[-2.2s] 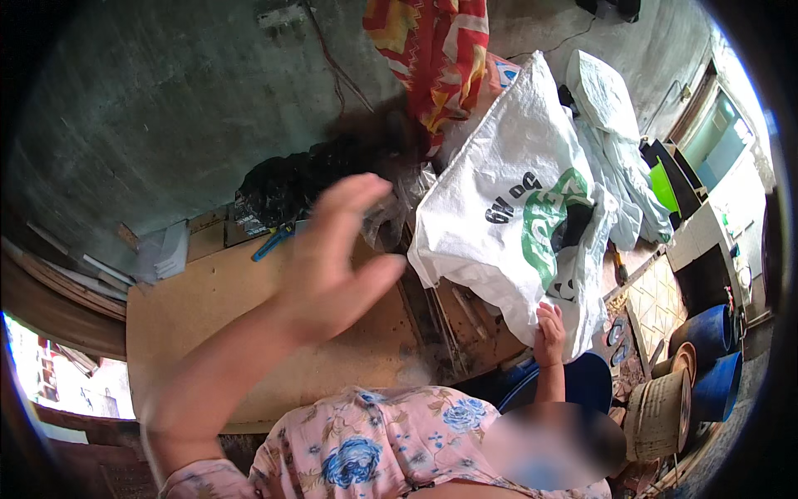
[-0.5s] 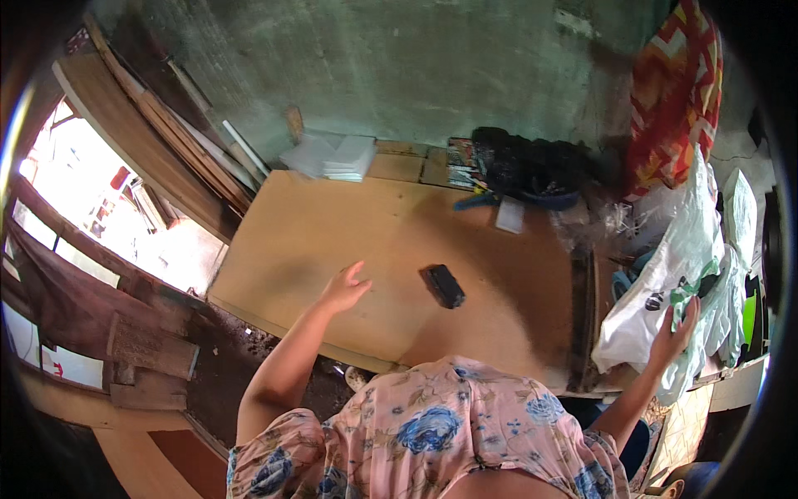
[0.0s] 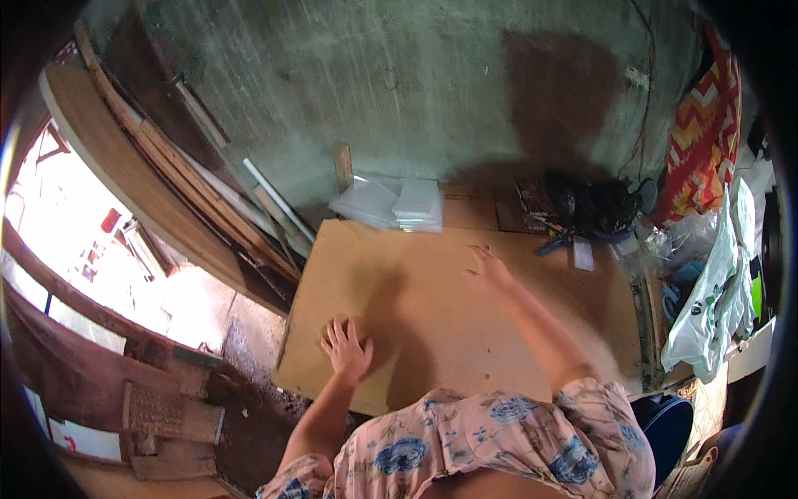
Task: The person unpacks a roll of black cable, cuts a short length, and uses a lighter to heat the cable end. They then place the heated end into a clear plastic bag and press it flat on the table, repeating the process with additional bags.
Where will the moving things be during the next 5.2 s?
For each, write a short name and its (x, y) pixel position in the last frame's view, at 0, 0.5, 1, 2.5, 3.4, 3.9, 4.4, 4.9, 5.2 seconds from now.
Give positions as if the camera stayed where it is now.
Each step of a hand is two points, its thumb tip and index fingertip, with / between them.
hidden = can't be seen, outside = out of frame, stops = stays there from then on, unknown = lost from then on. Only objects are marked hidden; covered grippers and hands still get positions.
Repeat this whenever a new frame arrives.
long flat bunch of clear plastic bags: (380, 215) (368, 216) (391, 226) (469, 283) (479, 300) (405, 257) (399, 265) stops
single clear plastic bag: hidden hidden hidden hidden hidden (593, 254) (509, 279) (540, 328) (528, 339)
left hand: (368, 342)/(348, 321) (372, 349)/(352, 327) (392, 317)/(384, 296) (422, 309)/(423, 303) (457, 314)/(466, 308) (355, 268)/(359, 269) (487, 315)/(479, 286) (505, 330)/(505, 313) (505, 331)/(500, 328)
right hand: (466, 272)/(468, 247) (411, 217)/(415, 213) (442, 250)/(438, 243) (524, 262)/(529, 263) (473, 320)/(472, 313) (606, 258)/(609, 262) (513, 307)/(512, 305) (546, 309)/(540, 313) (540, 319)/(538, 320)

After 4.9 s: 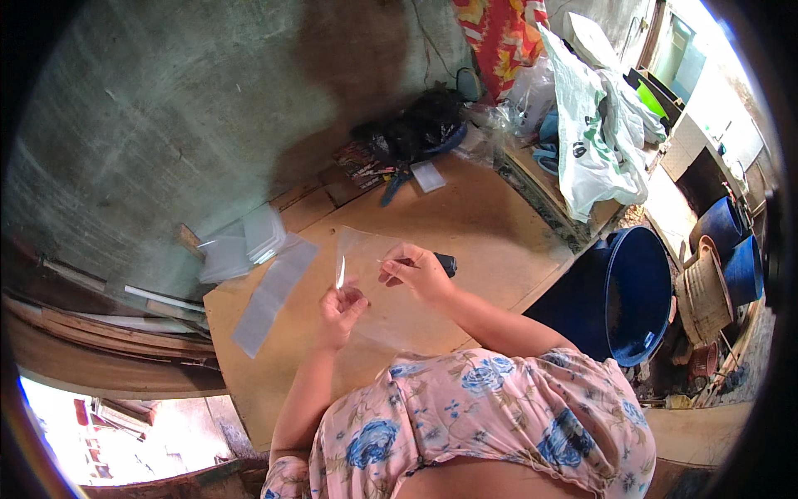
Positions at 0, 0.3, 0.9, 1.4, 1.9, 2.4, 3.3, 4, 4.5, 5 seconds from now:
single clear plastic bag: (380, 284) (388, 299) (361, 325) (322, 316) (302, 310) stops
VAPE cardboard box: (363, 166) (363, 166) (363, 166) (359, 164) (346, 187) (324, 259) (339, 289) (375, 327) (355, 336) (360, 339)
black spiral coil in clear wrapper: hidden hidden hidden hidden hidden hidden (339, 259) (363, 287) (360, 291) (372, 291)
left hand: (364, 301)/(357, 285) (369, 299)/(366, 299) (354, 306)/(346, 311) (317, 305)/(306, 293) (326, 242)/(329, 242) (310, 277)/(325, 264) (327, 300)/(357, 283) (347, 346)/(345, 307) (339, 340)/(337, 312) (347, 343)/(347, 317)
right hand: (385, 261)/(384, 266) (397, 268)/(399, 268) (383, 286)/(373, 259) (357, 201)/(350, 179) (348, 213)/(339, 201) (343, 249)/(334, 229) (350, 298)/(341, 291) (365, 241)/(365, 240) (380, 260)/(377, 264) (395, 288)/(397, 272)

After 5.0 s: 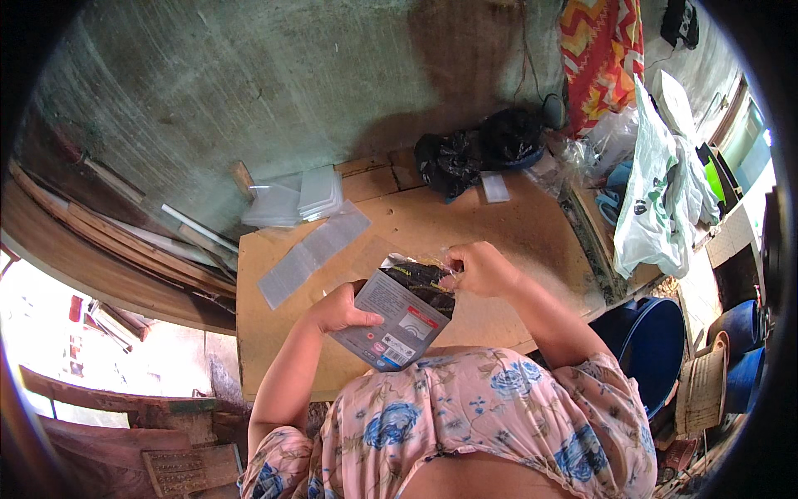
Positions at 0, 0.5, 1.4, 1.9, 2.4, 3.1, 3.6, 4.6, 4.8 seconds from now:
VAPE cardboard box: (393, 322) (394, 322) (367, 271) (384, 278) (392, 319) (393, 315) (393, 318) (384, 330) (382, 330)
left hand: (382, 321)/(387, 297) (383, 323)/(387, 298) (346, 287)/(345, 286) (355, 296)/(355, 279) (380, 321)/(372, 295) (382, 320)/(378, 295) (379, 322)/(377, 299) (383, 305)/(393, 301) (381, 306)/(391, 302)
right hand: (444, 283)/(450, 269) (444, 283)/(447, 267) (447, 295)/(439, 281) (452, 286)/(448, 278) (442, 288)/(447, 278) (441, 292)/(448, 277) (446, 288)/(449, 272) (432, 282)/(435, 269) (439, 294)/(447, 283)

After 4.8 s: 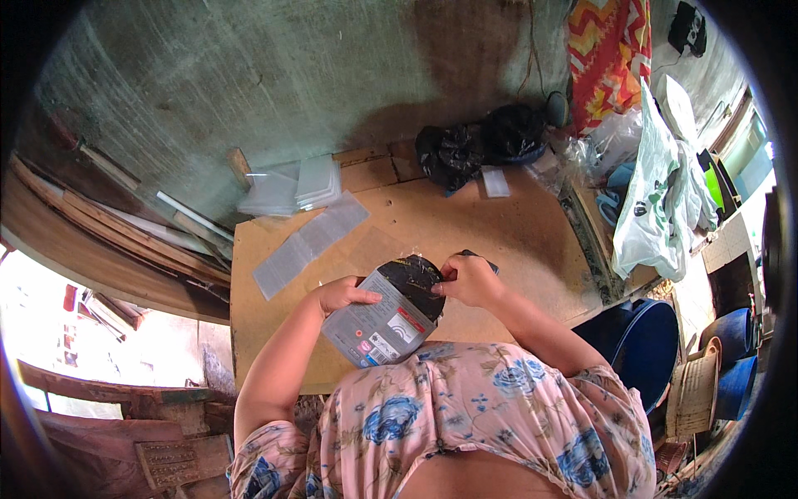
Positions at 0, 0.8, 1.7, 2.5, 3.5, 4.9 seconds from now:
VAPE cardboard box: (379, 323) (378, 307) (363, 251) (372, 281) (384, 297) (384, 297)
black spiral coil in clear wrapper: (413, 282) (411, 256) (411, 268) (419, 301) (423, 302) (409, 283)
left hand: (379, 299)/(389, 295) (375, 295)/(377, 275) (357, 282)/(363, 270) (419, 289)/(416, 267) (410, 282)/(411, 282) (390, 272)/(393, 264)
right hand: (438, 289)/(446, 277) (435, 237)/(436, 227) (423, 251)/(419, 250) (426, 293)/(424, 284) (437, 290)/(433, 282) (439, 291)/(434, 286)

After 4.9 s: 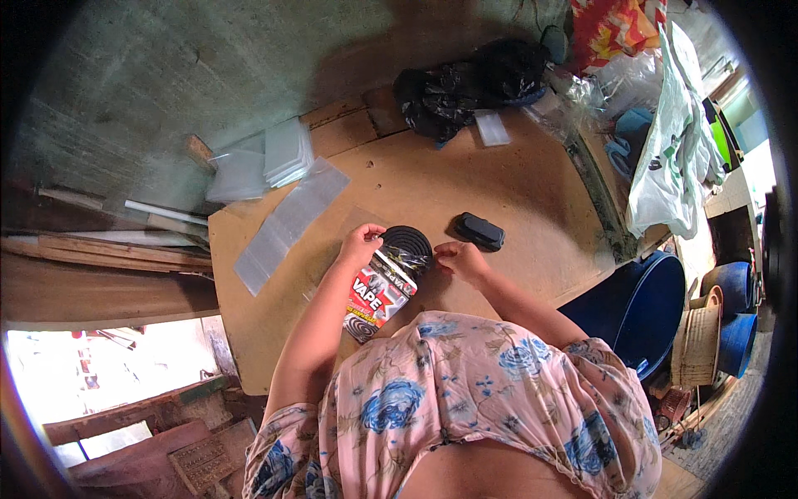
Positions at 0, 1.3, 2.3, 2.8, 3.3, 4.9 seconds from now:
VAPE cardboard box: (372, 297) (372, 297) (372, 297) (372, 297) (372, 297) (368, 315)
black spiral coil in clear wrapper: (404, 252) (407, 254) (398, 256) (406, 257) (411, 258) (401, 271)
left hand: (382, 242)/(384, 233) (402, 242)/(392, 238) (382, 241)/(384, 242) (387, 245)/(384, 242) (391, 246)/(388, 241) (369, 297)/(357, 288)
right hand: (439, 259)/(433, 253) (432, 275)/(433, 273) (441, 257)/(441, 252) (425, 244)/(427, 240) (422, 243)/(429, 239) (408, 263)/(407, 251)

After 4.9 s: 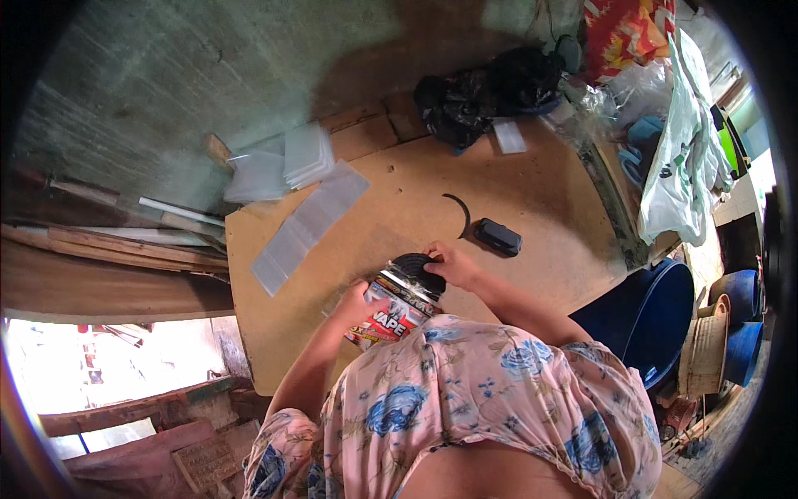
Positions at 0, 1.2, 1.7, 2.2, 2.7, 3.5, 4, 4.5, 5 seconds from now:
white woven sack with green logo: (676, 160) (676, 160) (676, 160) (676, 160) (690, 147) (679, 147) stops
VAPE cardboard box: (387, 318) (447, 93) (465, 100) stops
short curved black coil piece: (464, 211) (464, 211) (454, 209) (420, 205) (459, 221) (628, 216) (622, 214) (616, 221) (602, 265)
small lighter: hidden hidden hidden hidden hidden (623, 195) (646, 195) (641, 239) (635, 261)
left hand: (386, 301)/(374, 291) (425, 219)/(422, 191) (456, 226)/(457, 217) (413, 218)/(412, 208) (449, 224)/(449, 215) (624, 211)/(625, 210) (616, 206)/(617, 204) (610, 217)/(612, 211) (595, 269)/(591, 264)
right hand: (425, 268)/(425, 255) (465, 96)/(474, 86) (490, 184)/(508, 151) (641, 250)/(660, 247) (627, 161)/(640, 151) (629, 205)/(627, 202) (646, 207)/(644, 197) (630, 254)/(634, 241) (624, 258)/(623, 263)

